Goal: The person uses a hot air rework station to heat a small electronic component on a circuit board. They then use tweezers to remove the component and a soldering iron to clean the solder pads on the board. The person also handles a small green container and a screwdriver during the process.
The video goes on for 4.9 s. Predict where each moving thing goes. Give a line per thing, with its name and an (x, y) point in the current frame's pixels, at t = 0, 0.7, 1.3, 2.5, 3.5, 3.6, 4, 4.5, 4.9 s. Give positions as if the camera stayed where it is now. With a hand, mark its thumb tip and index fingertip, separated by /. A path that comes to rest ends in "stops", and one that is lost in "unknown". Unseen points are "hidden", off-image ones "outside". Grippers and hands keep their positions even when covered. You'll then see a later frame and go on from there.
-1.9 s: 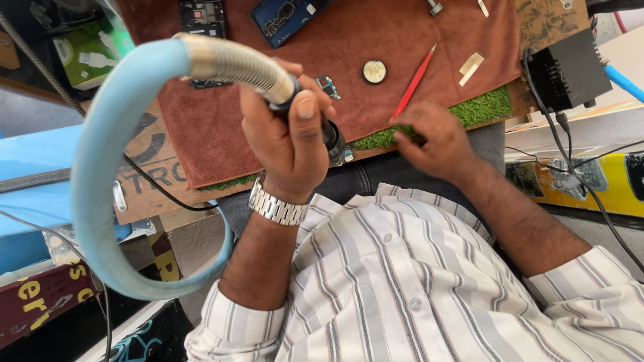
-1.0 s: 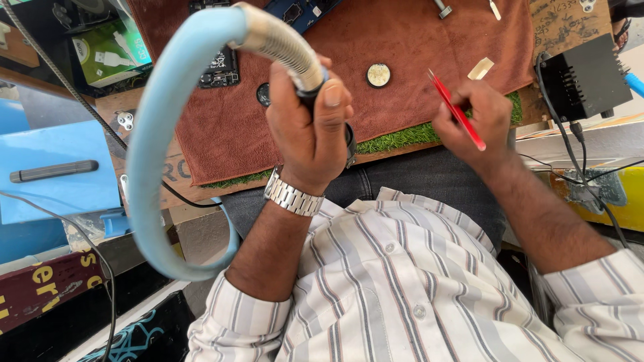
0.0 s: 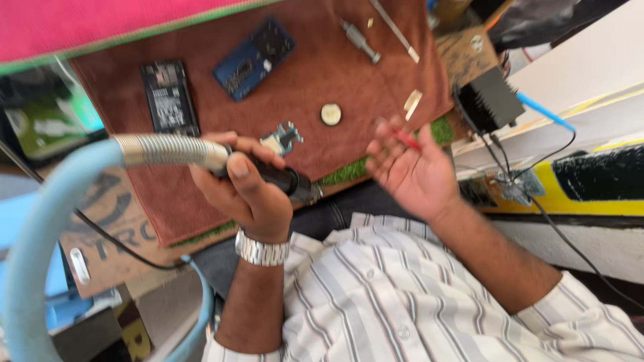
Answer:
black hot air gun with blue hose: (267, 174) (269, 170) (266, 167) (274, 168) (260, 168) (253, 171) (249, 170) (245, 169) (254, 174)
red tweezers: (402, 137) (387, 166) (375, 180) (385, 174) (379, 179) (378, 180) (375, 179) (382, 163) (378, 175)
left hand: (236, 162)/(233, 142) (229, 157)/(219, 132) (229, 146)/(229, 129) (233, 147)/(233, 131) (207, 131)/(217, 123) (193, 112)/(227, 109) (193, 126)/(228, 146) (192, 123)/(229, 144) (199, 129)/(233, 146)
right hand: (428, 123)/(393, 119) (397, 150)/(357, 151) (362, 177)/(359, 176) (378, 172)/(368, 175) (373, 180)/(362, 182) (371, 182)/(361, 183) (368, 181)/(357, 182) (393, 156)/(384, 161) (374, 175)/(359, 176)

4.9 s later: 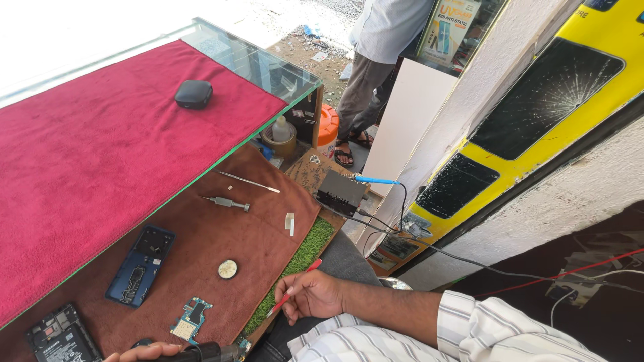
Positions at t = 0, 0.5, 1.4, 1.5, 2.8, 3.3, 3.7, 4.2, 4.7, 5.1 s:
black hot air gun with blue hose: (189, 355) (185, 354) (172, 360) outside outside outside outside stops
red tweezers: (294, 288) (296, 283) (291, 278) (291, 281) (277, 324) (266, 330) (264, 331) stops
left hand: (115, 347)/(155, 343) (116, 345)/(154, 340) outside/(124, 355) outside/(126, 351) outside/(130, 349) outside/(130, 350) outside/(132, 346) (145, 361)/(135, 344) (149, 359)/(137, 340) (149, 356)/(138, 341)
right hand: (291, 290)/(280, 298) (291, 281)/(280, 292) (286, 277)/(279, 287) (287, 277)/(280, 287) (282, 331)/(274, 326) (277, 338)/(268, 331) (276, 336)/(267, 331) stops

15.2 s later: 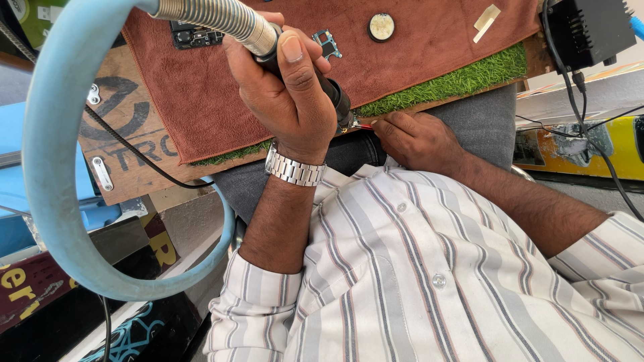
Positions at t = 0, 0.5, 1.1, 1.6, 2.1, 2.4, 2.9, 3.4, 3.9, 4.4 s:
black hot air gun with blue hose: (306, 77) (307, 77) (306, 78) (303, 79) (304, 78) (304, 78) (283, 76) hidden outside outside
red tweezers: (371, 127) (372, 127) (371, 127) (372, 127) (371, 124) (372, 124) (372, 126) (383, 118) (384, 111) (383, 110)
right hand: (381, 141)/(376, 125) (381, 139)/(376, 125) (380, 139)/(376, 124) (379, 139)/(376, 125) (382, 138)/(376, 124) (384, 137)/(376, 123) (381, 133)/(378, 124) (378, 122)/(382, 113) (381, 118)/(384, 111) (379, 116)/(380, 108)

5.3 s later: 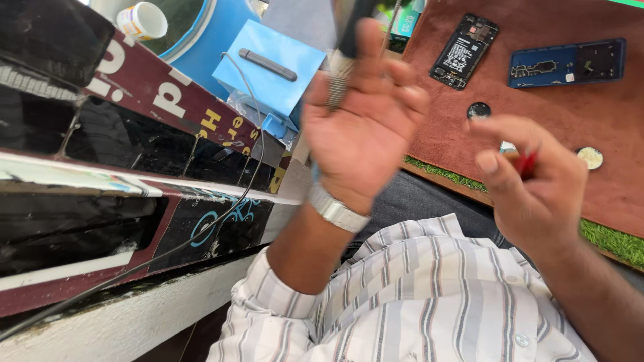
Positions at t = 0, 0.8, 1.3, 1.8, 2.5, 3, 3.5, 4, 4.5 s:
black hot air gun with blue hose: (357, 25) (489, 97) (287, 103) (280, 123) (266, 133) (277, 131) (268, 132) (312, 117) (312, 117)
red tweezers: (527, 164) (500, 145) (500, 185) (558, 215) outside outside outside (635, 205) outside
left hand: (320, 79)/(361, 45) (441, 193)/(446, 167) (299, 114)/(297, 119) (272, 119)/(289, 126) (278, 132)/(297, 135) (284, 129)/(301, 136) (291, 136)/(298, 149) (354, 143)/(349, 138) (561, 48)/(563, 31)
right hand: (489, 159)/(484, 133) (445, 140)/(489, 125) (470, 195)/(472, 168) (524, 213)/(536, 200) outside (577, 200)/(585, 197) unknown

